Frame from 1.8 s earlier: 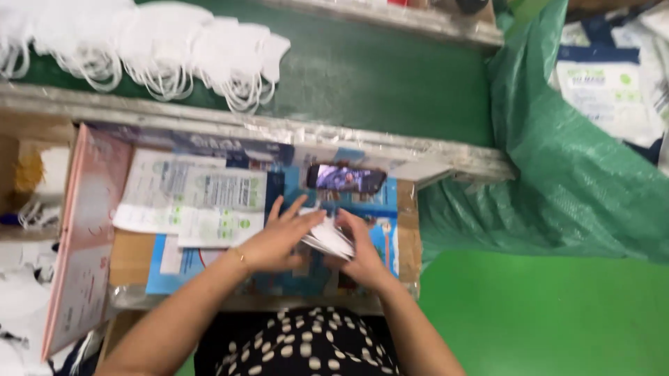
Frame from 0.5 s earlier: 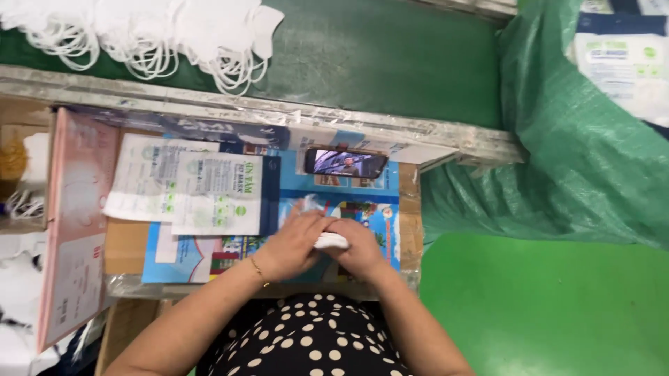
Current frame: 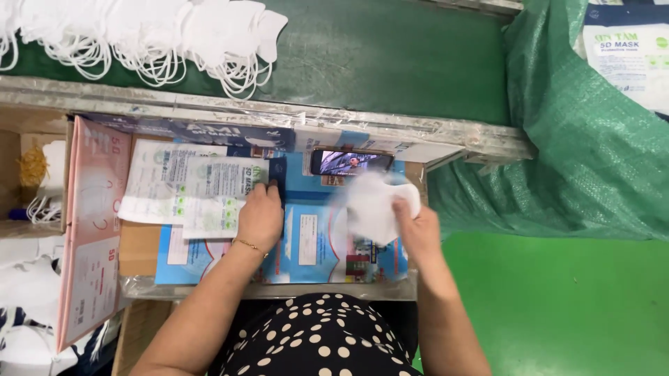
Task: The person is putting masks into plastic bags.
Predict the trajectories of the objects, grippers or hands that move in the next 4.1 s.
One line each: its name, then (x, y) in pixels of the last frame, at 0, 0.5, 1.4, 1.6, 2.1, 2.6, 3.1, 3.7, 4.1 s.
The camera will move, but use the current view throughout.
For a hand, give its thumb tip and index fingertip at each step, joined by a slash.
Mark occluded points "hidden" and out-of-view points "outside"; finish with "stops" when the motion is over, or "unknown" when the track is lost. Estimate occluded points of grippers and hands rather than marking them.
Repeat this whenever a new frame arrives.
stack of white masks: (378, 209) (318, 230) (331, 226) (331, 228) hidden hidden hidden hidden hidden
stack of white masks: (243, 33) (243, 33) (243, 33) (243, 33) (243, 33) (243, 33) (304, 48) (355, 211) (334, 220)
printed plastic mask bag: (230, 196) (231, 199) (313, 254) (312, 266) (327, 261) (339, 260) outside outside hidden
left hand: (276, 201)/(273, 181) (271, 191)/(263, 192) (308, 225)/(302, 210) (318, 249)/(312, 237) (318, 239)/(317, 231) (325, 226)/(326, 222) (315, 64)/(299, 31) (335, 227)/(341, 197) (318, 240)/(331, 191)
right hand: (391, 208)/(387, 206) (334, 242)/(326, 223) (330, 243)/(327, 223) (325, 268)/(318, 256) (328, 237)/(325, 231) (347, 244)/(348, 237) (474, 213)/(469, 197) (359, 231)/(362, 206) (325, 240)/(337, 206)

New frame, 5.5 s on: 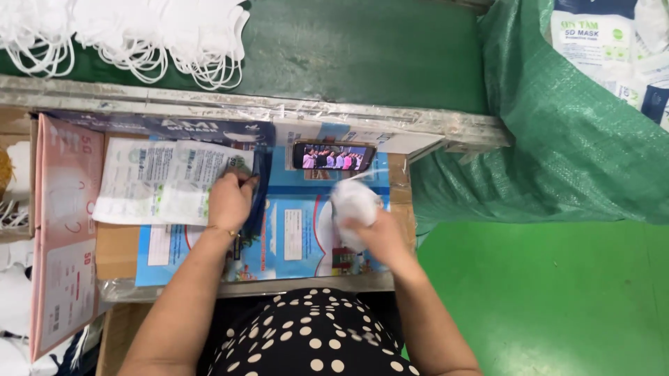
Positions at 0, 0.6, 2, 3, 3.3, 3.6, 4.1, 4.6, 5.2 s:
stack of white masks: (354, 211) (320, 237) (307, 232) (348, 192) (345, 194) (337, 200) (317, 225) (301, 208) (317, 217)
single white mask: hidden hidden hidden (111, 159) (112, 159) (103, 157) outside hidden hidden
left hand: (255, 182)/(246, 181) (305, 241)/(313, 186) (119, 252)/(110, 242) (104, 176)/(88, 167) (108, 178)/(78, 168) (108, 177)/(65, 168) (7, 145)/outside (269, 233)/(280, 185) (258, 206)/(253, 191)
right hand: (346, 223)/(347, 215) (339, 240)/(329, 224) (335, 222)/(327, 210) (361, 199)/(363, 187) (357, 204)/(359, 192) (351, 210)/(351, 198) (333, 236)/(333, 222) (305, 231)/(322, 190) (329, 229)/(326, 212)

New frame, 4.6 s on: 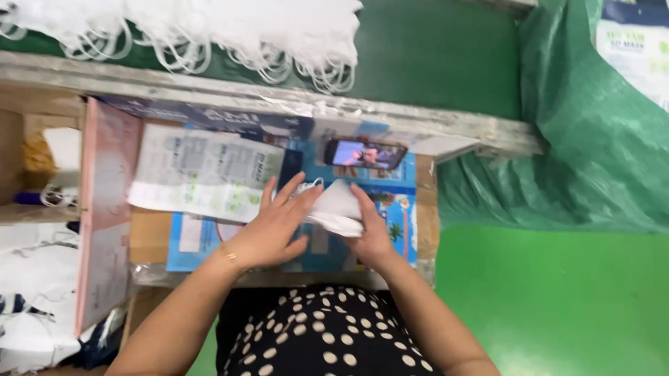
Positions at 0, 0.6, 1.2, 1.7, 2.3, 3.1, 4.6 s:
stack of white masks: (324, 33) (324, 33) (324, 33) (324, 33) (324, 33) (324, 33) (356, 216)
printed plastic mask bag: (246, 180) (243, 186) (288, 180) (323, 250) (347, 238) (364, 249) outside
left hand: (298, 232)/(314, 186) (283, 203)/(278, 188) (303, 219)/(296, 215) (320, 207)/(319, 201) (332, 213)/(325, 212) (352, 231)/(350, 227) (327, 238)/(342, 181)
right hand: (330, 232)/(350, 193) (353, 232)/(352, 215) (322, 201)/(328, 192) (338, 240)/(336, 222) (354, 243)/(353, 217) (364, 243)/(365, 237) (345, 236)/(366, 199)

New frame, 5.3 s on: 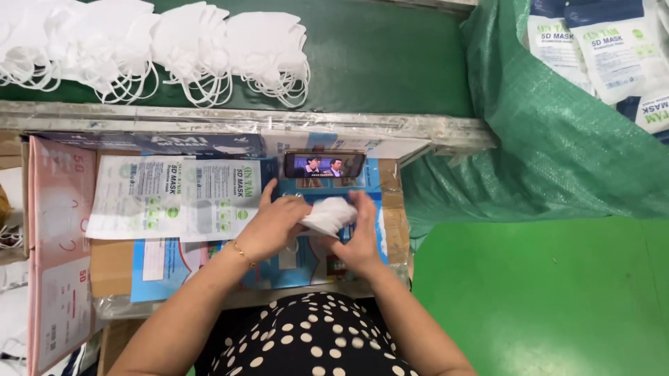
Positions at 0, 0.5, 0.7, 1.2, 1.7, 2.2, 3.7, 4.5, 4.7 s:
stack of white masks: (328, 216) (322, 215) (318, 221) (471, 262) (305, 238) (306, 277) hidden hidden hidden
stack of white masks: (267, 50) (267, 50) (267, 50) (267, 50) (267, 50) (267, 50) (267, 50) (267, 50) (347, 41)
printed plastic mask bag: (228, 198) (228, 198) (228, 198) (228, 180) (240, 189) (258, 182) (302, 246) (598, 72) (599, 49)
left hand: (298, 226)/(309, 209) (312, 237)/(319, 191) (301, 229)/(316, 188) (270, 199)/(267, 177) (283, 200)/(272, 199) (287, 200)/(278, 203) (308, 217)/(304, 209) (355, 104)/(337, 49) (353, 73)/(350, 30)
right hand: (320, 237)/(359, 189) (321, 233)/(331, 201) (317, 239)/(321, 211) (383, 230)/(374, 221) (320, 239)/(317, 219) (324, 257)/(323, 232) (320, 242)/(323, 218) (504, 170)/(497, 151) (427, 203)/(429, 184)

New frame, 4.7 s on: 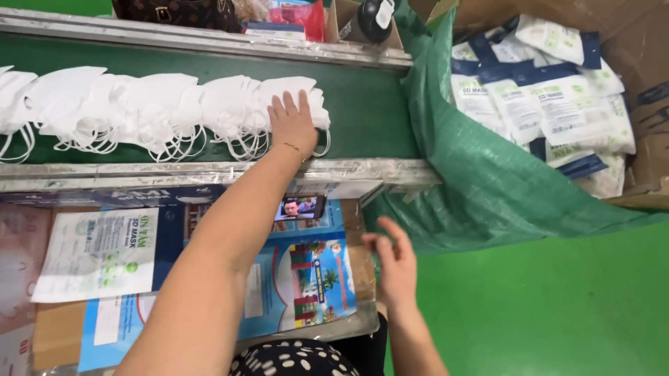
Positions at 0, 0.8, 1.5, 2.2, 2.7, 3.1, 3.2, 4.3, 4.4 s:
stack of white masks: (296, 102) (271, 263) (272, 267) (372, 319) (243, 303) (283, 248) (278, 250) hidden hidden
printed plastic mask bag: (109, 253) (109, 253) (109, 253) (98, 251) (120, 252) (208, 242) (210, 246) (253, 292) (291, 252)
left hand: (309, 125)/(302, 89) (261, 289)/(267, 231) (265, 274)/(267, 243) (175, 253)/(165, 236) (181, 240)/(172, 248) (256, 265)/(247, 264) (257, 262)/(253, 262) (263, 262)/(262, 256) (255, 221)/(248, 202)
right hand: (385, 239)/(386, 220) (277, 278)/(281, 247) (274, 274)/(272, 254) (320, 288)/(304, 277) (272, 295)/(262, 278) (273, 253)/(279, 243) (274, 264)/(274, 255) (296, 272)/(293, 267) (348, 242)/(339, 244)

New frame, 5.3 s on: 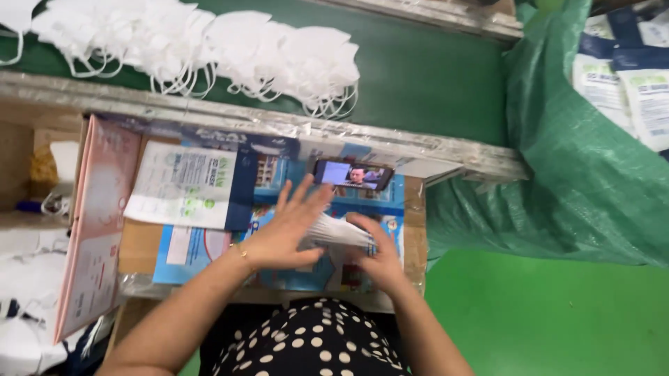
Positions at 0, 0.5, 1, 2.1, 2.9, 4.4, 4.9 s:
stack of white masks: (341, 232) (322, 228) (326, 234) (281, 224) (318, 223) hidden hidden
stack of white masks: (320, 63) (320, 63) (320, 63) (320, 63) (320, 63) (315, 49) (338, 224)
printed plastic mask bag: (190, 187) (190, 187) (190, 187) (223, 183) (290, 255) outside (656, 91)
left hand: (317, 240)/(322, 182) (307, 246)/(316, 197) (293, 233)/(308, 201) (276, 213)/(270, 203) (292, 212)/(289, 206) (317, 67)/(317, 51) (312, 233)/(314, 171)
right hand: (348, 249)/(357, 216) (319, 241)/(327, 218) (333, 249)/(325, 229) (300, 238)/(301, 223) (319, 248)/(314, 231) (448, 222)/(442, 206) (347, 245)/(359, 209)

